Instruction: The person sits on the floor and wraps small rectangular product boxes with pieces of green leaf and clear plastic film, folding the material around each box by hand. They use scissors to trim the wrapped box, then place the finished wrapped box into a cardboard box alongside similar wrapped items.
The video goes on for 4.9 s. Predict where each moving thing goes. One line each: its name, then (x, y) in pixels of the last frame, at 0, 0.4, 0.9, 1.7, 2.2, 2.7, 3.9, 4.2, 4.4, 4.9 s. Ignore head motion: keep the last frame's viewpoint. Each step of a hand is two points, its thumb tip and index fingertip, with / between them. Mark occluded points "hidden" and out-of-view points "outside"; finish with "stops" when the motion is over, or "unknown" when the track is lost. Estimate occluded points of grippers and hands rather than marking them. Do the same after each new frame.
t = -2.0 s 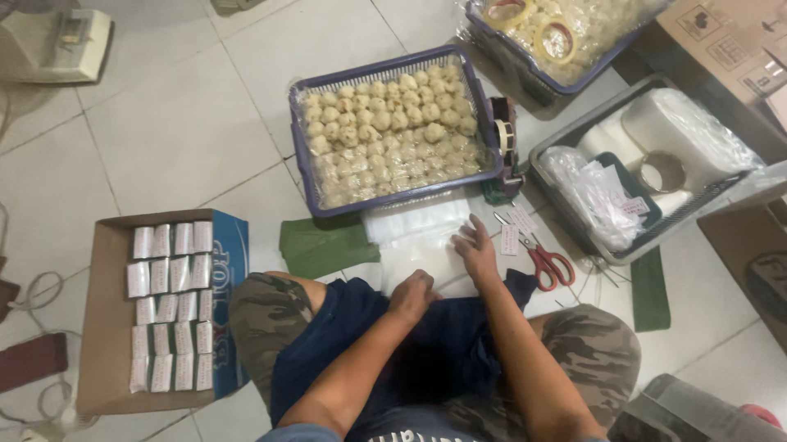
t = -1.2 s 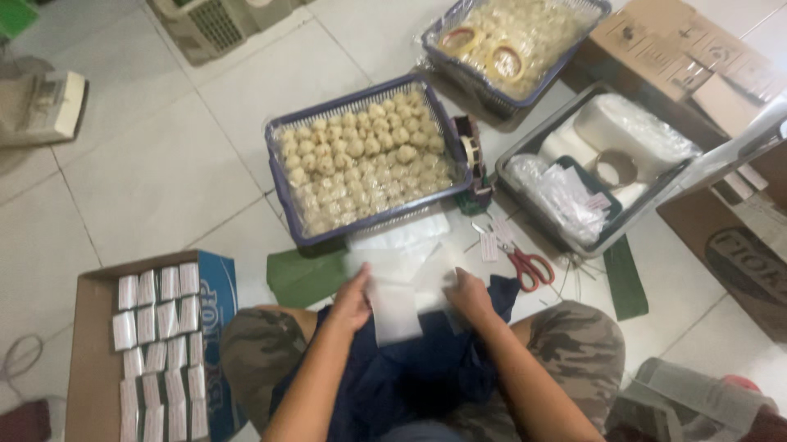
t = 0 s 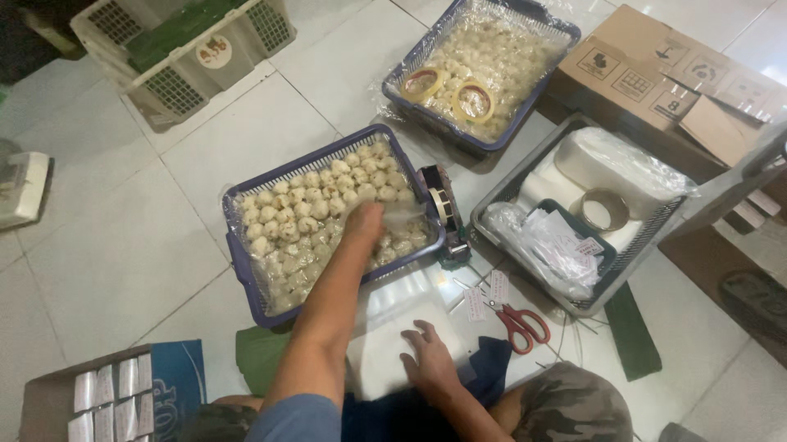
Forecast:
green banana leaf piece: hidden hidden hidden hidden hidden hidden (307, 332) (281, 345) (335, 363) (380, 361)
translucent plastic sheet: (396, 221) (376, 263) (360, 316) (371, 325) (354, 326) (379, 329) (381, 365) (410, 345) (372, 357) hidden
pale rice ball: hidden (388, 288) (392, 324) hidden hidden hidden hidden hidden hidden hidden
left hand: (384, 217)/(386, 210) (382, 279)/(382, 269) (347, 368)/(370, 318) (358, 346)/(349, 306) (364, 344)/(339, 316) (391, 347)/(385, 320) (266, 337)/(272, 335) (274, 335)/(275, 331) (299, 349)/(326, 337) (334, 365)/(375, 335)
right hand: (405, 357)/(405, 335) (413, 322)/(420, 299) (399, 329)/(402, 308) (399, 379)/(370, 341) (388, 357)/(399, 323) (392, 361)/(396, 335) (394, 377)/(389, 359) (415, 357)/(414, 337) (391, 367)/(389, 341) (387, 374)/(386, 353)

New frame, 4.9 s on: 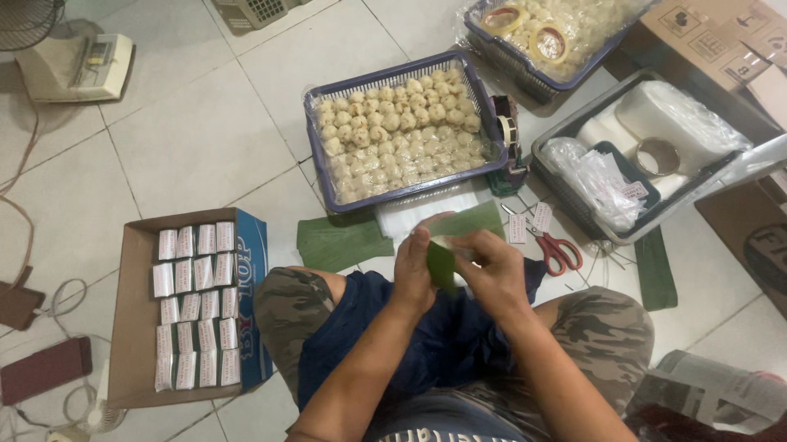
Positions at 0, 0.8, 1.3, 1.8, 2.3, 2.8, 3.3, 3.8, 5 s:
green banana leaf piece: (450, 243) (444, 233) (440, 261) (464, 273) (458, 275) (438, 235) (421, 248) (423, 269) (418, 267)
left hand: (418, 233)/(447, 223) (436, 254)/(441, 224) (435, 262)/(434, 254) (415, 236)/(410, 231) (422, 232)/(415, 230) (405, 253)/(400, 255) (416, 254)/(417, 229) (431, 271)/(422, 250) (425, 265)/(418, 248)
right hand: (453, 257)/(452, 241) (447, 260)/(455, 233) (449, 271)/(456, 256) (470, 271)/(471, 261) (463, 273)/(464, 264) (453, 237)/(453, 221) (433, 254)/(438, 240) (438, 271)/(438, 263) (485, 243)/(484, 241)

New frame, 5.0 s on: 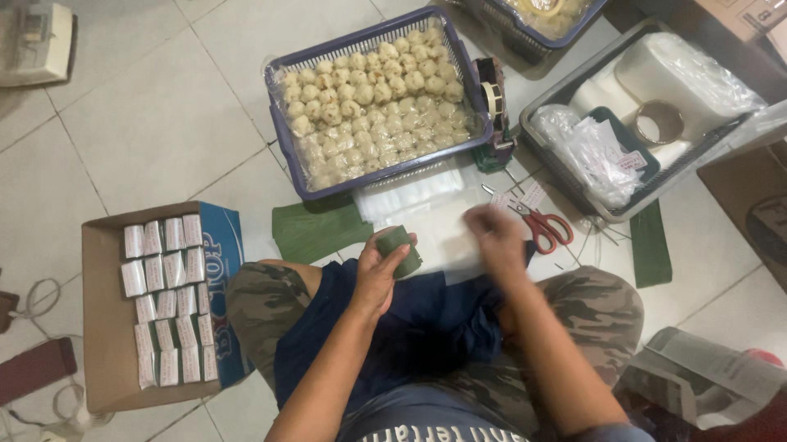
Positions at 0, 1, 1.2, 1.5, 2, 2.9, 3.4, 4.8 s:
green banana leaf piece: (398, 250) (516, 241) (531, 237) (475, 228) (459, 244) (496, 224) (399, 240) (401, 243)
clear plastic film: hidden hidden hidden hidden (384, 207) (361, 207) (391, 238) (401, 241)
left hand: (405, 249)/(399, 230) (462, 228)/(474, 191) (556, 228)/(553, 211) (383, 189)/(367, 191) (353, 201)/(351, 203) (334, 210)/(330, 210) (366, 236)/(374, 234) (411, 237)/(402, 217)
right hand: (469, 222)/(468, 219) (535, 244)/(523, 226) (544, 236)/(533, 223) (489, 224)/(478, 218) (468, 240)/(463, 233) (505, 221)/(502, 217) (414, 239)/(418, 230) (505, 198)/(510, 199)

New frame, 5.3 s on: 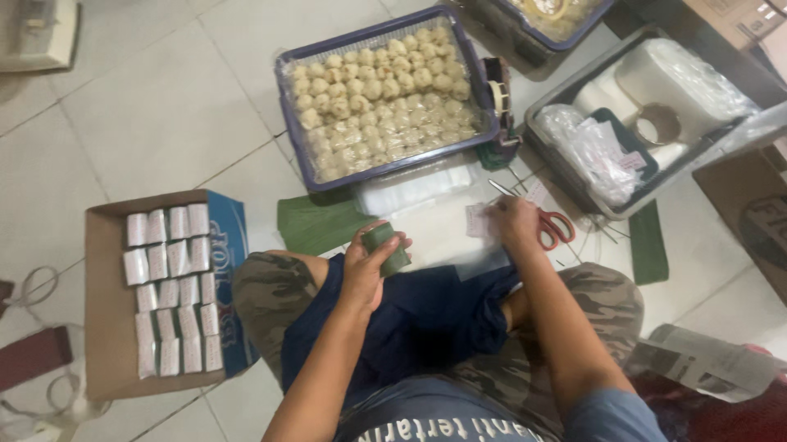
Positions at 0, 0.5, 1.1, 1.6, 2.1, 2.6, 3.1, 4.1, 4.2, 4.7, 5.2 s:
red-handled scissors: (548, 223) (548, 223) (548, 223) (548, 223) (548, 223) (548, 223) (548, 223) (548, 223) (548, 223) (535, 212) (536, 208)
green banana leaf piece: (386, 248) (380, 249) (399, 257) (395, 250) (384, 240) (427, 244) (434, 233) (427, 249) (436, 255) (407, 252) (415, 243)
clear plastic film: (386, 246) (379, 246) (399, 257) (396, 250) (387, 239) (427, 244) (434, 233) (427, 249) (436, 255) (407, 252) (415, 243)
white label with red print: hidden (417, 338) (427, 257) (408, 255) (392, 234) hidden hidden hidden hidden hidden (407, 243)
left hand: (393, 241)/(385, 223) (389, 239)/(383, 221) (415, 257)/(407, 227) (411, 250)/(401, 223) (405, 237)/(385, 218) (411, 232)/(416, 231) (422, 229)/(421, 222) (433, 253)/(431, 243) (433, 271)/(429, 250) (395, 268)/(391, 244) (412, 273)/(397, 236)
right hand: (488, 209)/(498, 210) (400, 319)/(387, 313) (422, 234)/(428, 222) (421, 249)/(429, 221) (403, 273)/(412, 228) (497, 169)/(505, 154) (513, 155)/(511, 155) (444, 253)/(440, 231) (437, 261)/(431, 235) (534, 213)/(549, 207) (543, 223)/(553, 223)

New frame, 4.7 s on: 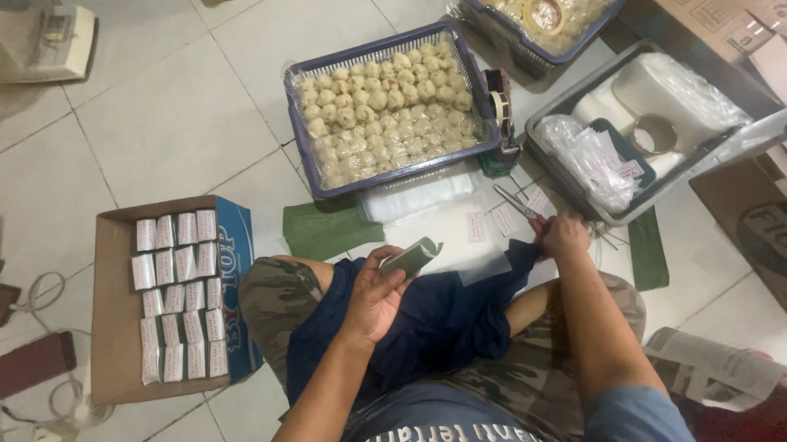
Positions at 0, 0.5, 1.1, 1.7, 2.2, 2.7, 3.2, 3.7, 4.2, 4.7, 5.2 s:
red-handled scissors: (536, 221) (536, 217) (499, 285) (482, 294) (488, 291) (482, 295) (483, 300) (480, 299) (487, 287) (473, 316) (475, 311)
green banana leaf piece: (412, 258) (420, 249) (430, 246) (430, 257) (430, 256) (434, 261) (434, 262) (436, 266) (432, 268) (416, 260) (421, 266)
clear plastic film: (412, 258) (420, 249) (430, 246) (430, 257) (430, 256) (434, 261) (434, 262) (436, 266) (432, 268) (416, 260) (421, 266)
white label with red print: hidden (412, 249) (424, 247) (425, 258) (423, 256) (428, 262) (428, 262) (431, 266) (426, 267) (410, 260) (415, 266)
left hand: (400, 274)/(396, 251) (417, 278)/(402, 242) (428, 274)/(413, 240) (426, 284)/(415, 249) (427, 287)/(416, 247) (429, 289)/(420, 252) (430, 291)/(421, 252) (430, 296)/(424, 255) (426, 296)/(418, 258) (413, 287)/(401, 252) (415, 292)/(405, 258)
right hand: (535, 222)/(549, 216) (544, 233)/(554, 232) (489, 329)/(491, 286) (471, 337)/(502, 312) (476, 337)/(491, 310) (474, 340)/(496, 317) (477, 353)/(481, 309) (471, 346)/(482, 318) (476, 330)/(485, 295) (466, 363)/(479, 337) (464, 354)/(481, 335)

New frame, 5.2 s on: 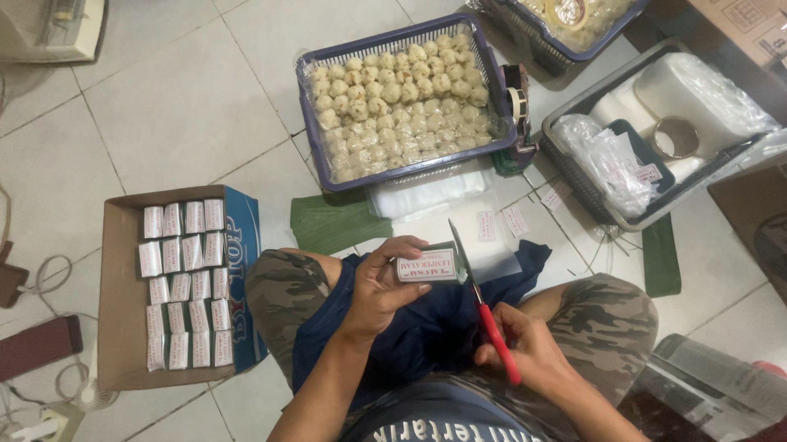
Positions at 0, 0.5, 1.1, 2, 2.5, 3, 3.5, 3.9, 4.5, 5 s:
red-handled scissors: (484, 313) (517, 272) (554, 220) (541, 207) (541, 208) (555, 229) stops
green banana leaf piece: (432, 265) (432, 269) (254, 258) (232, 281) hidden hidden hidden hidden hidden hidden
clear plastic film: (432, 265) (432, 269) (254, 258) (232, 281) hidden hidden hidden hidden hidden hidden
white label with red print: (425, 265) (427, 269) (250, 264) hidden hidden hidden hidden hidden hidden hidden
translucent plastic sheet: hidden hidden (428, 242) (428, 242) (428, 242) (428, 242) (428, 242) (432, 251) (330, 98) (333, 102)
left hand: (425, 291)/(416, 257) (423, 295)/(418, 260) (237, 265)/(241, 243) (262, 277)/(226, 270) (241, 273)/(224, 271) (461, 261)/(454, 252) (463, 213)/(452, 209) (390, 211)/(390, 210) (336, 131)/(337, 131) (343, 145)/(339, 137)
right hand: (471, 356)/(489, 337) (501, 295)/(508, 275) (544, 237)/(577, 225) (517, 231)/(541, 211) (526, 230)/(539, 223) (479, 244)/(474, 236) (472, 246)/(470, 228) (475, 242)/(484, 225) stops

